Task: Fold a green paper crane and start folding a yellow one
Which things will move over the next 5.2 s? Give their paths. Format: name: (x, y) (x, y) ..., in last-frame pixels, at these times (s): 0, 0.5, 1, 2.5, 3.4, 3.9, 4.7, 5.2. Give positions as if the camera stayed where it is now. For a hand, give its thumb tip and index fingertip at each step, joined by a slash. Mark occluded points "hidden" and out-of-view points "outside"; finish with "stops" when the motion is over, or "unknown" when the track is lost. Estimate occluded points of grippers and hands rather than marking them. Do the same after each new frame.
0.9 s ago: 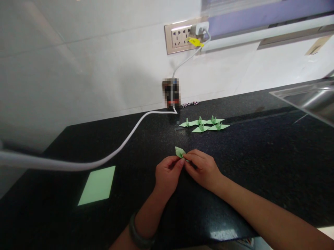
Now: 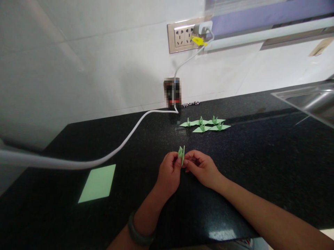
partly folded green paper crane: (182, 154) (184, 157) (184, 160) (185, 163) (187, 164) (187, 164) (188, 165) (188, 162)
left hand: (181, 160)/(183, 158) (178, 159)/(182, 157) (180, 161)/(184, 161) (179, 161)/(183, 163) (185, 165)/(186, 165) stops
right hand: (185, 162)/(183, 160) (190, 157)/(188, 152) (192, 161)/(190, 161) (188, 166)/(187, 163) (188, 164)/(188, 165) (188, 165)/(188, 165) (190, 163)/(192, 166) (193, 157)/(191, 158)

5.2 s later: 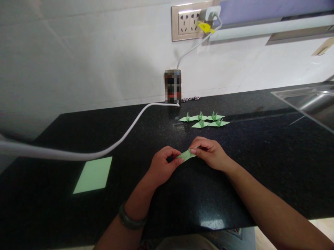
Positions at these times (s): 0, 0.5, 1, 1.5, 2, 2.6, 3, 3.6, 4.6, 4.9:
partly folded green paper crane: (186, 156) (187, 157) (186, 151) (190, 145) (186, 155) (185, 156) (184, 155) (179, 156) (182, 152) (181, 150)
left hand: (183, 159)/(182, 159) (183, 158)/(183, 160) (180, 156)/(179, 154) (170, 148)/(171, 148) (181, 156)/(182, 157) (180, 155)/(182, 158) (181, 155)/(181, 158) (180, 151)/(183, 154) (183, 156)/(182, 154) (184, 156)/(184, 155)
right hand: (192, 151)/(190, 152) (188, 158)/(185, 156) (192, 150)/(190, 149) (195, 144)/(194, 144) (187, 156)/(187, 153) (188, 155)/(188, 155) (192, 145)/(188, 153) (182, 157)/(183, 159) (186, 154)/(184, 152) (185, 155)/(183, 155)

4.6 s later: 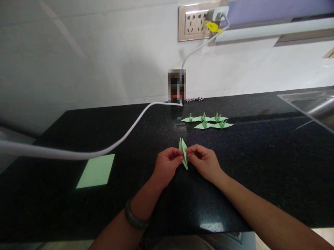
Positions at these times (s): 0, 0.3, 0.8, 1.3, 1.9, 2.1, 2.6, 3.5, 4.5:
partly folded green paper crane: (184, 153) (183, 151) (184, 151) (182, 155) (182, 157) (185, 160) (186, 165) (179, 156) (180, 156)
left hand: (185, 157)/(184, 155) (186, 157)/(186, 156) (185, 156)/(184, 153) (184, 155)/(184, 153) (185, 154)/(187, 156) (188, 157)/(190, 159) (191, 164)/(192, 166) (182, 152)/(181, 154) (183, 154)/(183, 152)
right hand: (187, 155)/(186, 153) (187, 156)/(185, 156) (189, 154)/(187, 155) (186, 156)/(187, 154) (187, 154)/(186, 156) (186, 156)/(188, 157) (190, 150)/(189, 156) (183, 160)/(184, 166) (182, 162)/(186, 165)

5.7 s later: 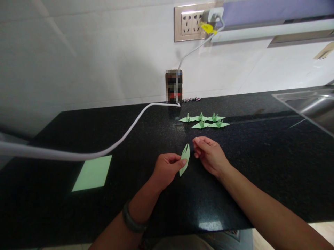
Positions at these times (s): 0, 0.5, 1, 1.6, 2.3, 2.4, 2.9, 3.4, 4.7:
partly folded green paper crane: (185, 160) (186, 163) (184, 152) (185, 153) (181, 152) (181, 153) stops
left hand: (187, 161)/(188, 163) (189, 163)/(187, 168) (187, 159)/(185, 163) (182, 154)/(184, 160) (179, 153)/(181, 154) (179, 153)/(180, 152) (180, 154)/(180, 151) (180, 155)/(180, 151) (181, 157)/(182, 151)
right hand: (195, 141)/(194, 143) (187, 148)/(186, 154) (186, 153)/(189, 158) (187, 151)/(191, 156) (185, 152)/(184, 157) (184, 154)/(184, 158) (185, 156)/(184, 151) (186, 158)/(181, 154) (188, 157)/(183, 153)

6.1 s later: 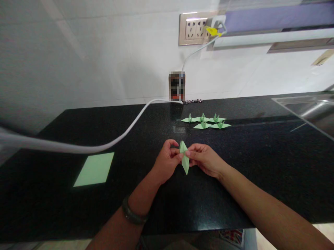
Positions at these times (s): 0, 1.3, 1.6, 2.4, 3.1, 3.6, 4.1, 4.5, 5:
partly folded green paper crane: (184, 157) (184, 160) (183, 164) (183, 159) (183, 154) (181, 151) (183, 152) (186, 160) (185, 158)
left hand: (185, 153)/(178, 147) (188, 155)/(186, 158) (188, 158)/(187, 162) (183, 151)/(184, 157) (183, 151)/(183, 154) (184, 152)/(184, 150) (185, 153)/(185, 151) (185, 156)/(184, 154) (185, 152)/(186, 153)
right hand: (187, 153)/(189, 154) (186, 154)/(185, 155) (185, 154)/(185, 155) (185, 155)/(187, 159) (185, 155)/(185, 154) (189, 153)/(185, 148) (186, 153)/(187, 152) (187, 155)/(188, 154) (191, 154)/(185, 156)

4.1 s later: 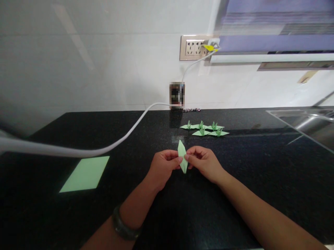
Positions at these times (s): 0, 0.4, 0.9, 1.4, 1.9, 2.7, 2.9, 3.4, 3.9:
partly folded green paper crane: (183, 157) (185, 164) (185, 163) (182, 161) (183, 155) (183, 157) (183, 156) (185, 160) (184, 156)
left hand: (184, 158)/(184, 156) (184, 160)/(183, 159) (184, 156)/(186, 157) (182, 156)/(185, 155) (188, 159)/(188, 156) (188, 161)/(187, 162) (184, 158)/(183, 168) (184, 158)/(184, 172) (184, 156)/(184, 165)
right hand: (185, 157)/(186, 157) (186, 159)/(187, 159) (190, 158)/(184, 160) (185, 158)/(184, 157) (188, 154)/(189, 157) (188, 153)/(189, 155) (187, 152)/(188, 156) (186, 157)/(189, 163) (186, 154)/(191, 162)

